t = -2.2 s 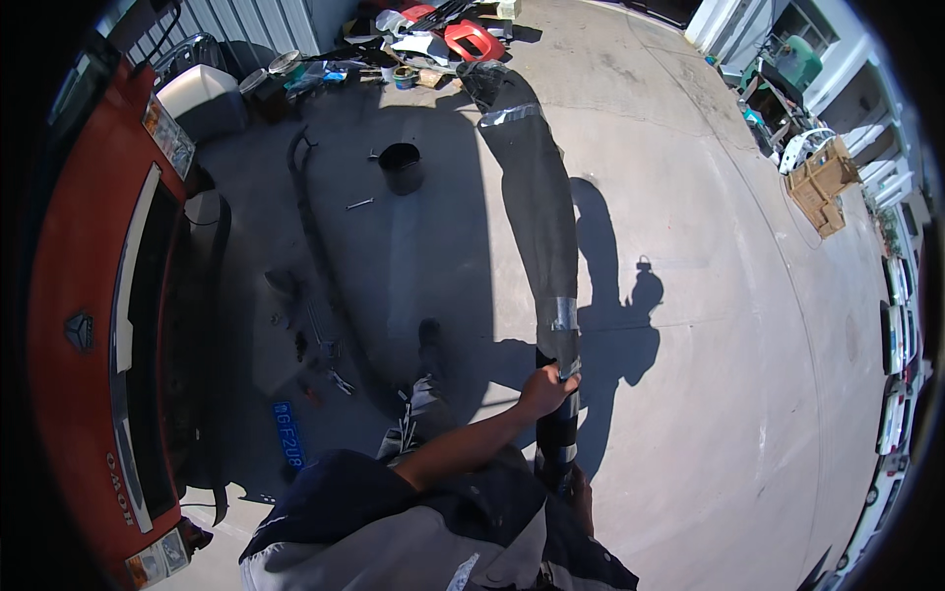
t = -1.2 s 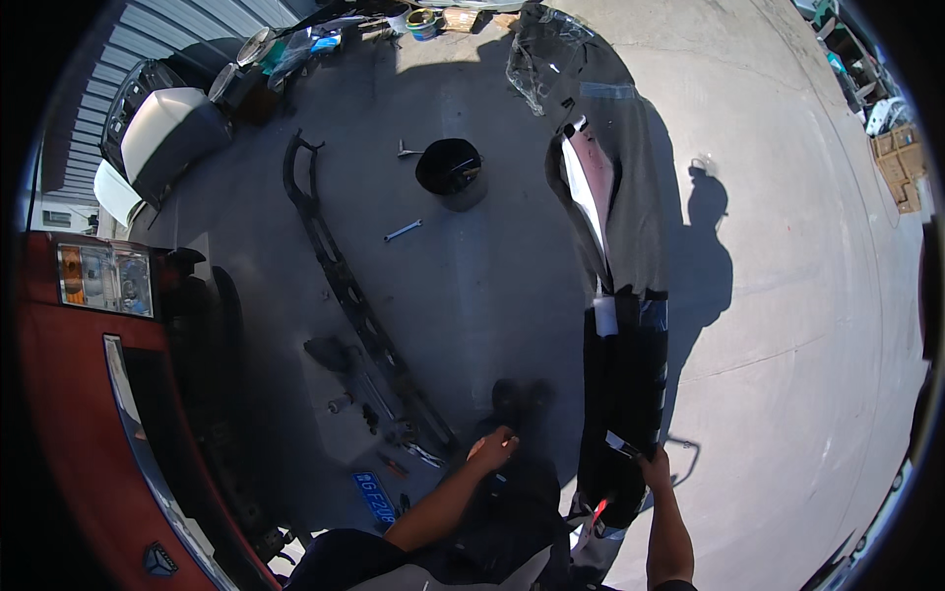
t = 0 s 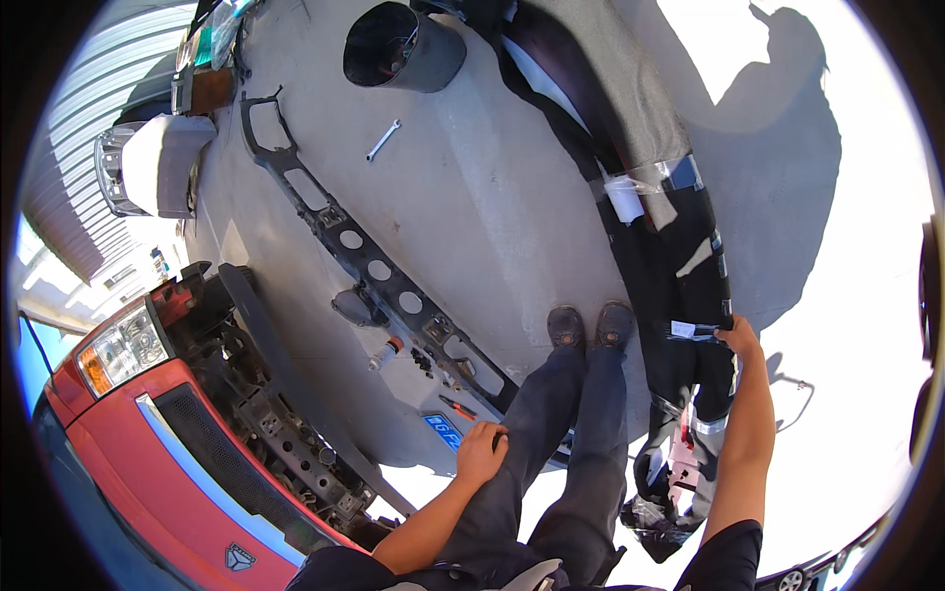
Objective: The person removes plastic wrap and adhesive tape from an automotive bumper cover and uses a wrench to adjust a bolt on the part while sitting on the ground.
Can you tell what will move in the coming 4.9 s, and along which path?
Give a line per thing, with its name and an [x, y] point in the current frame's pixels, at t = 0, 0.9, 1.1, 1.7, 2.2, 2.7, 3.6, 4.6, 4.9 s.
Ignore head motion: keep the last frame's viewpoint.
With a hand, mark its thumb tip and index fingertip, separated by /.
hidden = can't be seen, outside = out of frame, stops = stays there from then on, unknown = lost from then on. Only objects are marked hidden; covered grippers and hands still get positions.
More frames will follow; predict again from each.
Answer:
bumper cover wrapped in black fabric: [664, 236] [659, 168] [659, 168] [659, 168] [659, 168] [659, 168] [659, 168] [659, 168] [663, 133]
dark bucket: [402, 49] [402, 49] [402, 49] [402, 49] [403, 47] [359, 132] [350, 100] stops
left hand: [506, 436]/[506, 428] [391, 317]/[399, 310] [330, 325]/[341, 312] [325, 35]/[335, 30] [396, 41]/[424, 38] [345, 140]/[367, 144] outside outside outside
right hand: [719, 331]/[722, 316] [659, 414]/[649, 408] [595, 403]/[586, 396] [446, 179]/[444, 177] [371, 125]/[375, 123] [409, 72]/[426, 72] outside outside outside

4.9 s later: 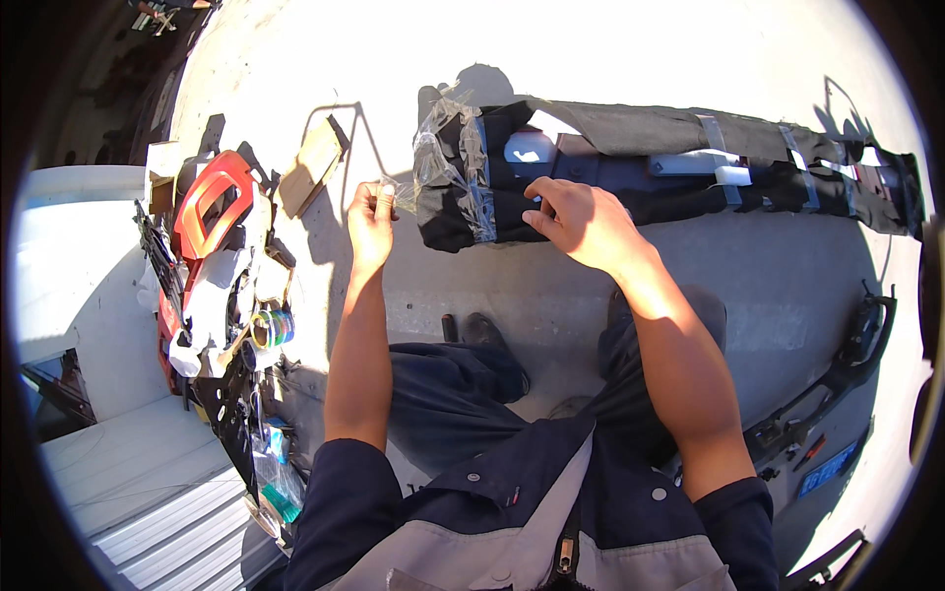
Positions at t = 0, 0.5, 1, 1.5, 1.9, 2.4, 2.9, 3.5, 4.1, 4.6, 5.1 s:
bumper cover wrapped in black fabric: [672, 163] [679, 180] [677, 187] [676, 212] [664, 229] [666, 231] [675, 238] [666, 215] [664, 201] [677, 190] [679, 198]
long strip of clear tape: [402, 192] [403, 190] [376, 217] hidden hidden hidden hidden [361, 256] [379, 341] [299, 428] [159, 344]
left hand: [386, 187]/[387, 200] [365, 180]/[376, 190] [344, 201]/[344, 206] [433, 178]/[420, 160] [400, 177]/[414, 187] [450, 180]/[454, 170] [454, 193]/[447, 202] [365, 277]/[370, 277] [366, 432]/[370, 453] [158, 542]/[187, 558] unknown
right hand: [530, 216]/[536, 195] [461, 286]/[468, 244] [456, 287]/[467, 267] [486, 318]/[487, 318] [485, 344]/[487, 346] [484, 366]/[491, 365] [473, 362]/[479, 360] [465, 302]/[476, 293] [449, 274]/[462, 260] [492, 261]/[494, 254] [442, 301]/[431, 275]

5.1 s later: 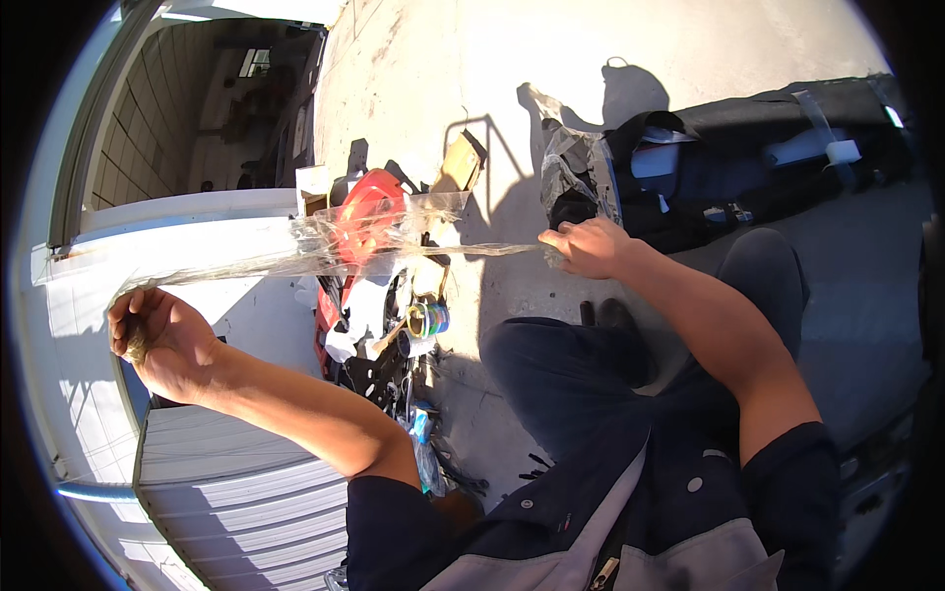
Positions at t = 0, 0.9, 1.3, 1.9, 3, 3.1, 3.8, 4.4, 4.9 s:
bumper cover wrapped in black fabric: [768, 151] [777, 157] [771, 153] [767, 151] [774, 172] [769, 167] [764, 177] [762, 161] [760, 161]
long strip of clear tape: [332, 251] [485, 282] [526, 290] [484, 274] hidden hidden [492, 272] stops
clear tape strip with white label: hidden hidden hidden hidden [598, 228] [598, 232] [576, 215] [566, 201] [567, 224]
left hand: [112, 328]/[124, 345] [590, 288]/[571, 263] [545, 239]/[538, 251] [475, 264]/[473, 273] [543, 208]/[541, 179] [571, 232]/[575, 205] [617, 270]/[611, 262] [604, 274]/[600, 262] [611, 278]/[610, 278]
right hand: [567, 262]/[557, 240] [568, 219]/[568, 199] [593, 231]/[580, 214] [579, 241]/[572, 222] [606, 294]/[610, 296] [605, 295]/[609, 298] [623, 253]/[635, 255] [617, 223]/[629, 229] [611, 203]/[620, 212]

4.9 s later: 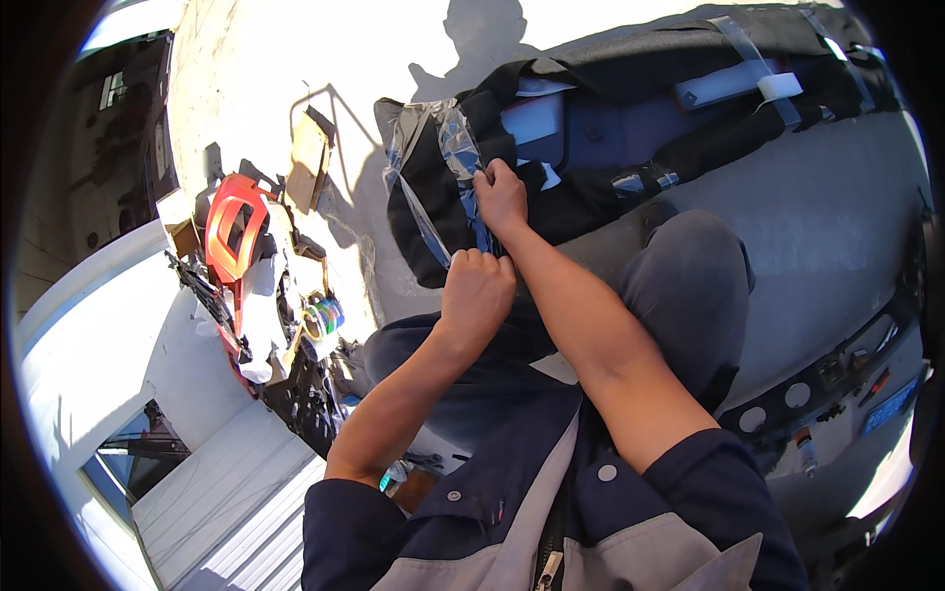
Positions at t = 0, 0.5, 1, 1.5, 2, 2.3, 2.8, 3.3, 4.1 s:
bumper cover wrapped in black fabric: [672, 103] [674, 93] [669, 101] [675, 111] [672, 113] [664, 111] [654, 98] [654, 106] [634, 104]
clear tape strip with white label: [421, 222] [355, 199] [363, 174] [433, 164] [438, 178] [432, 172] [431, 165] [391, 253] [432, 211]
left hand: [489, 276]/[487, 277] [345, 233]/[335, 233] [360, 171]/[361, 157] [438, 127]/[447, 120] [467, 135]/[471, 135] [451, 123]/[456, 121] [431, 112]/[435, 110] [340, 153]/[348, 153] [428, 227]/[417, 222]
right hand: [474, 174]/[487, 181] [492, 172]/[509, 185] [504, 198]/[522, 210] [521, 225]/[538, 237] [491, 164]/[503, 158] [506, 174]/[515, 177] [461, 142]/[472, 141] [471, 147]/[481, 153] [441, 221]/[460, 208]

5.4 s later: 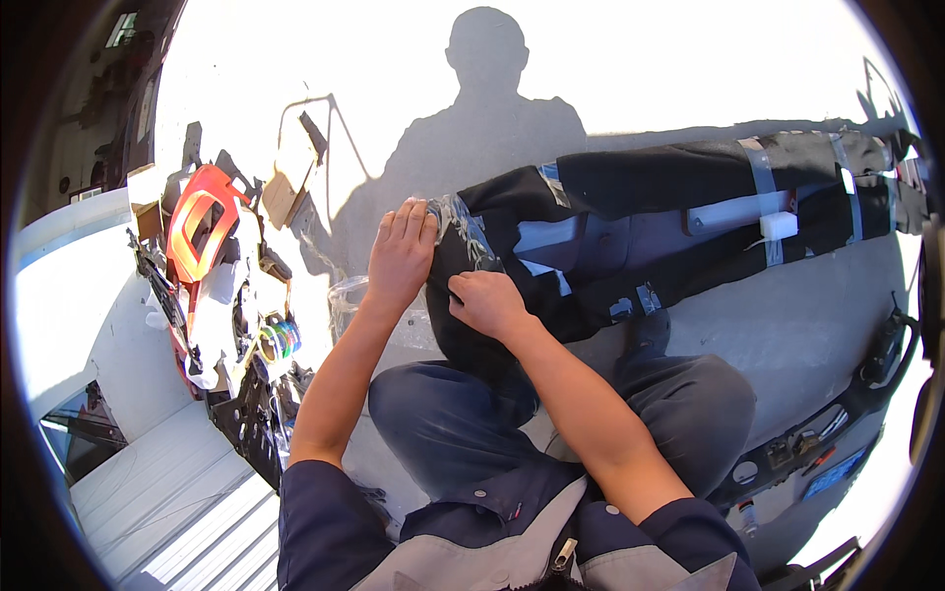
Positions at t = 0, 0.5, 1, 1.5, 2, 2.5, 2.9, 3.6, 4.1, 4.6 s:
bumper cover wrapped in black fabric: [687, 222] [695, 223] [685, 225] [645, 215] [675, 224] [727, 297] [727, 297] [726, 279] [727, 280] [754, 264]
clear tape strip with white label: [351, 293] [407, 227] [420, 227] [405, 319] [370, 425] [338, 418] [416, 378] [501, 310] [549, 284] [543, 222]
left hand: [422, 235]/[427, 217] [389, 240]/[400, 225] [402, 228]/[416, 220] [361, 305]/[371, 300] [361, 420]/[366, 418] [246, 426]/[256, 437] [296, 465]/[287, 433] [477, 319]/[452, 278] [474, 262]/[456, 239] [280, 36]/[312, 9]
right hand: [456, 298]/[464, 296] [464, 314]/[472, 312] [426, 291]/[450, 270] [442, 298]/[465, 305] [441, 161]/[457, 168] [535, 315]/[546, 293] [461, 380]/[451, 339] [504, 288]/[496, 287] [527, 317]/[500, 308] [671, 207]/[655, 178]

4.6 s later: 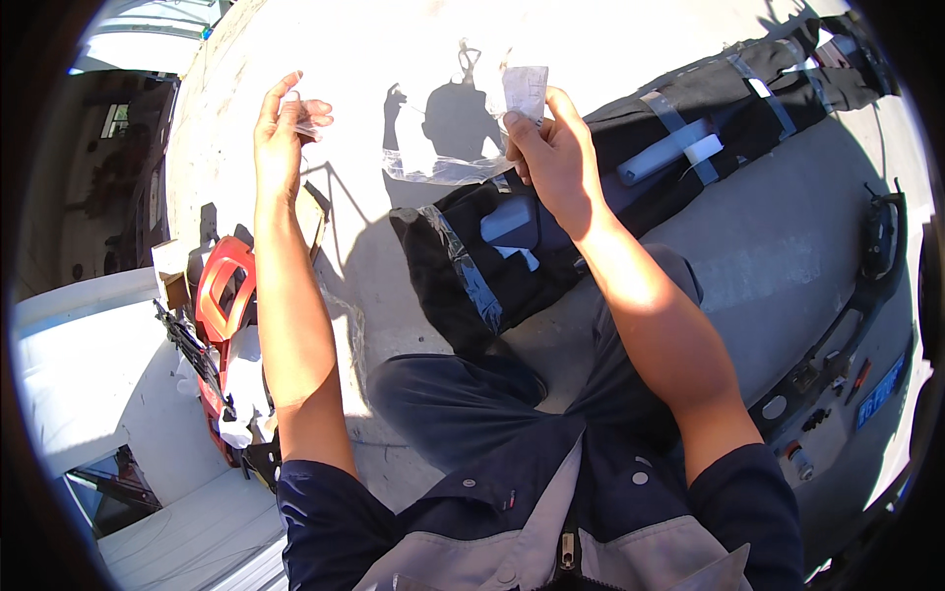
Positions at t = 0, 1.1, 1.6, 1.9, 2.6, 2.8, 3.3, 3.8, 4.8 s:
clear tape strip with white label: [458, 160] [499, 197] [446, 219] [451, 222] [465, 198] [481, 186] [428, 202] [472, 186] hidden
left hand: [308, 94]/[320, 81] [485, 233]/[469, 186] [390, 273]/[377, 230] [402, 207]/[412, 182] [459, 199]/[430, 166] [530, 225]/[460, 175] [403, 183]/[382, 167] [473, 195]/[456, 162] [430, 219]/[423, 213]
right hand: [512, 117]/[508, 113] [511, 98]/[506, 139] [445, 166]/[449, 154] [421, 212]/[422, 195] [456, 148]/[433, 150] [467, 139]/[442, 148] [443, 184]/[422, 192] [480, 162]/[457, 169] [466, 273]/[470, 248]

